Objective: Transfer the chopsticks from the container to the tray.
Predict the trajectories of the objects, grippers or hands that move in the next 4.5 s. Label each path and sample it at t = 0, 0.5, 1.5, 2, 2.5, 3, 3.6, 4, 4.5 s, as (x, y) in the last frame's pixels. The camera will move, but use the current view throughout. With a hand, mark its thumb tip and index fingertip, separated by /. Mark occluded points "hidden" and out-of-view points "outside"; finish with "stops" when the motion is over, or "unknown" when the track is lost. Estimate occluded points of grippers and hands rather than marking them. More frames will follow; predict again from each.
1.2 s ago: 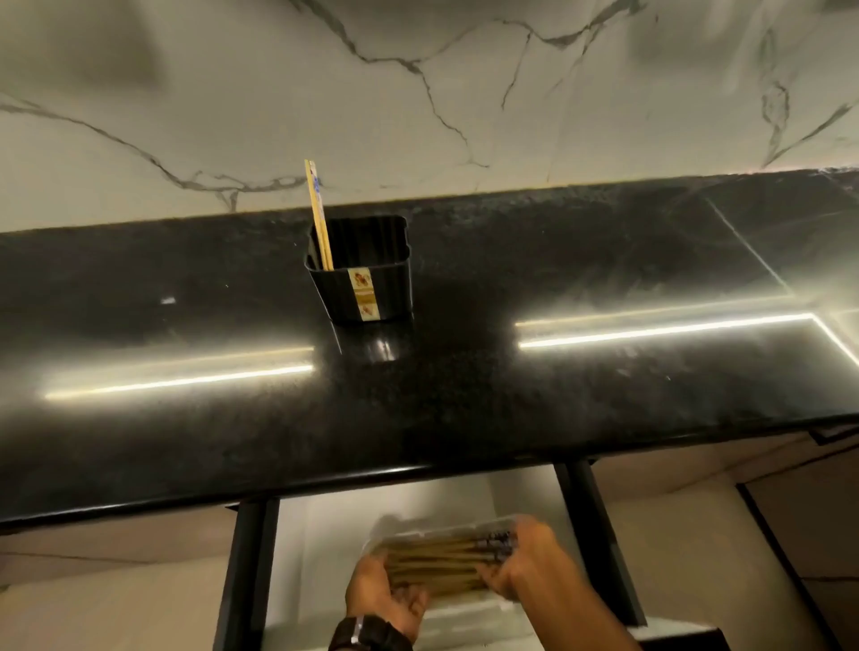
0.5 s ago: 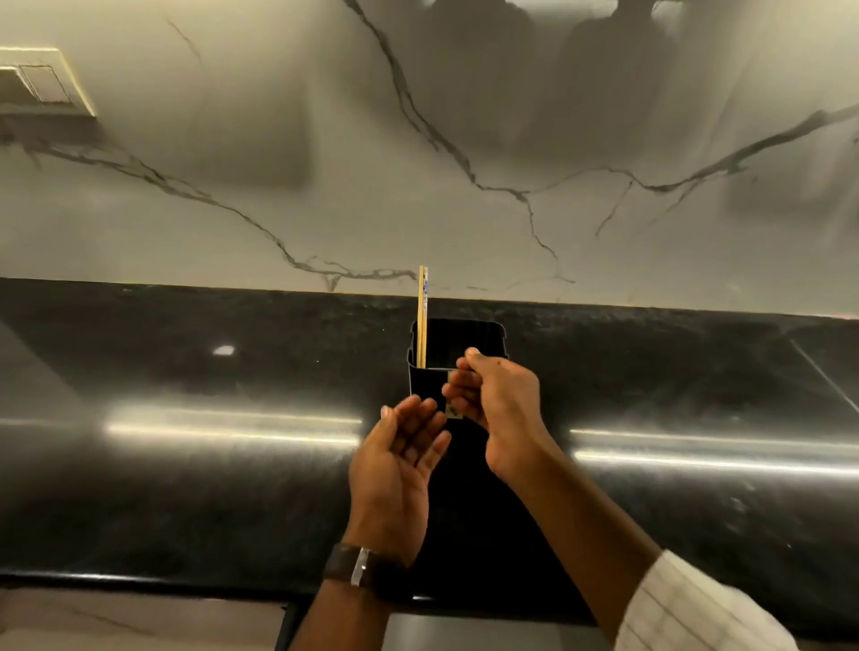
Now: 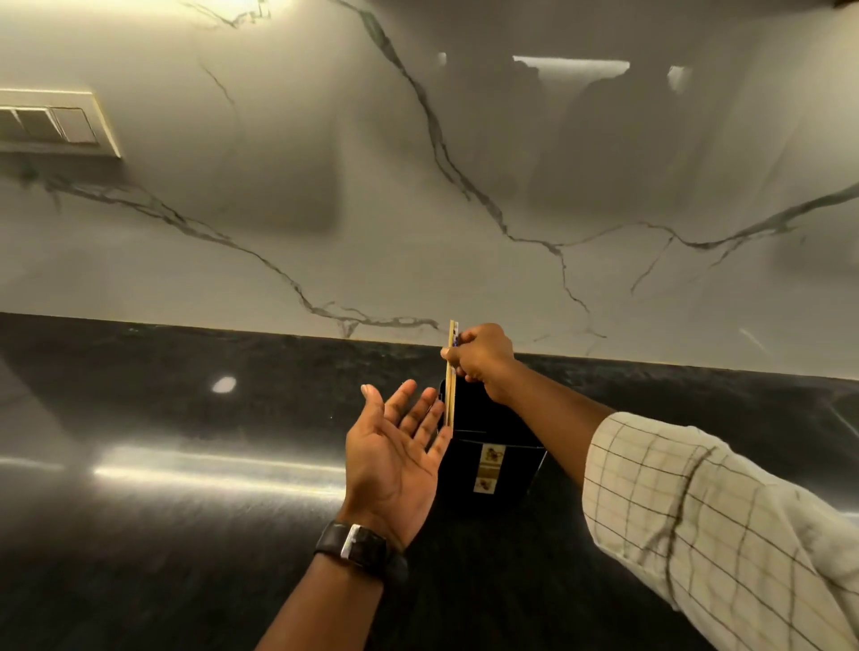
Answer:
pair of wooden chopsticks with blue patterned ends: (451, 376) (471, 308) (523, 554) outside outside outside hidden hidden hidden
left hand: (375, 386)/(422, 385) (483, 356)/(494, 341) (552, 564)/(578, 569) outside outside outside outside outside outside
right hand: (444, 355)/(456, 357) (476, 289)/(478, 261) outside outside outside outside outside outside outside

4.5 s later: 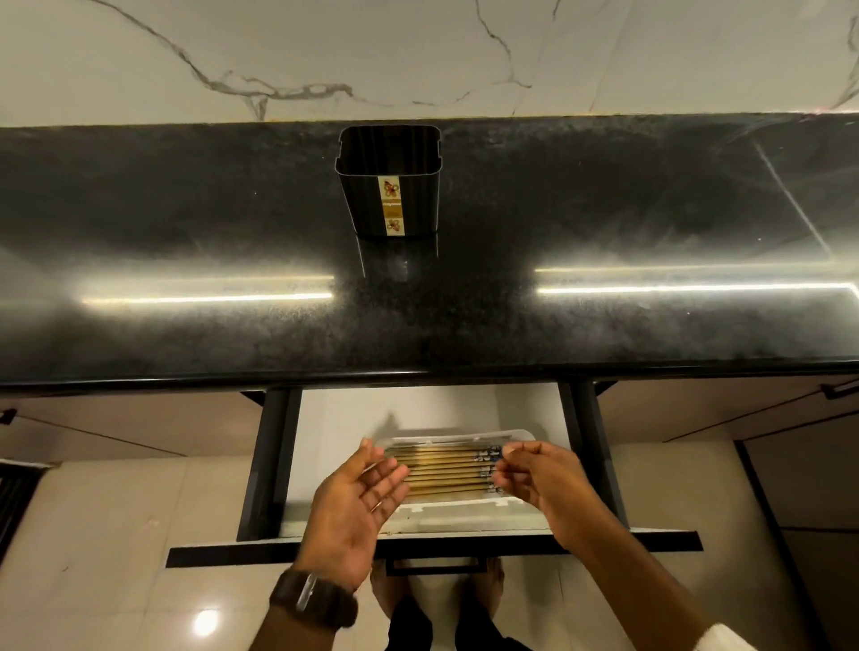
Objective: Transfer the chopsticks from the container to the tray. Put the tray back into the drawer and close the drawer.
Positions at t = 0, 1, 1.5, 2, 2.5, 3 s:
kitchen drawer with black handle: (432, 477) (437, 470) (432, 461) (428, 435) (429, 412) (426, 402)
left hand: (369, 451)/(390, 465) (404, 571)/(410, 562) (400, 569)/(409, 540) (398, 498)/(409, 489) (394, 433)/(402, 432) (383, 402)/(397, 398)
right hand: (505, 454)/(503, 462) (470, 568)/(461, 555) (468, 560)/(464, 548) (463, 496)/(462, 489) (468, 442)/(460, 435) (469, 411)/(462, 404)

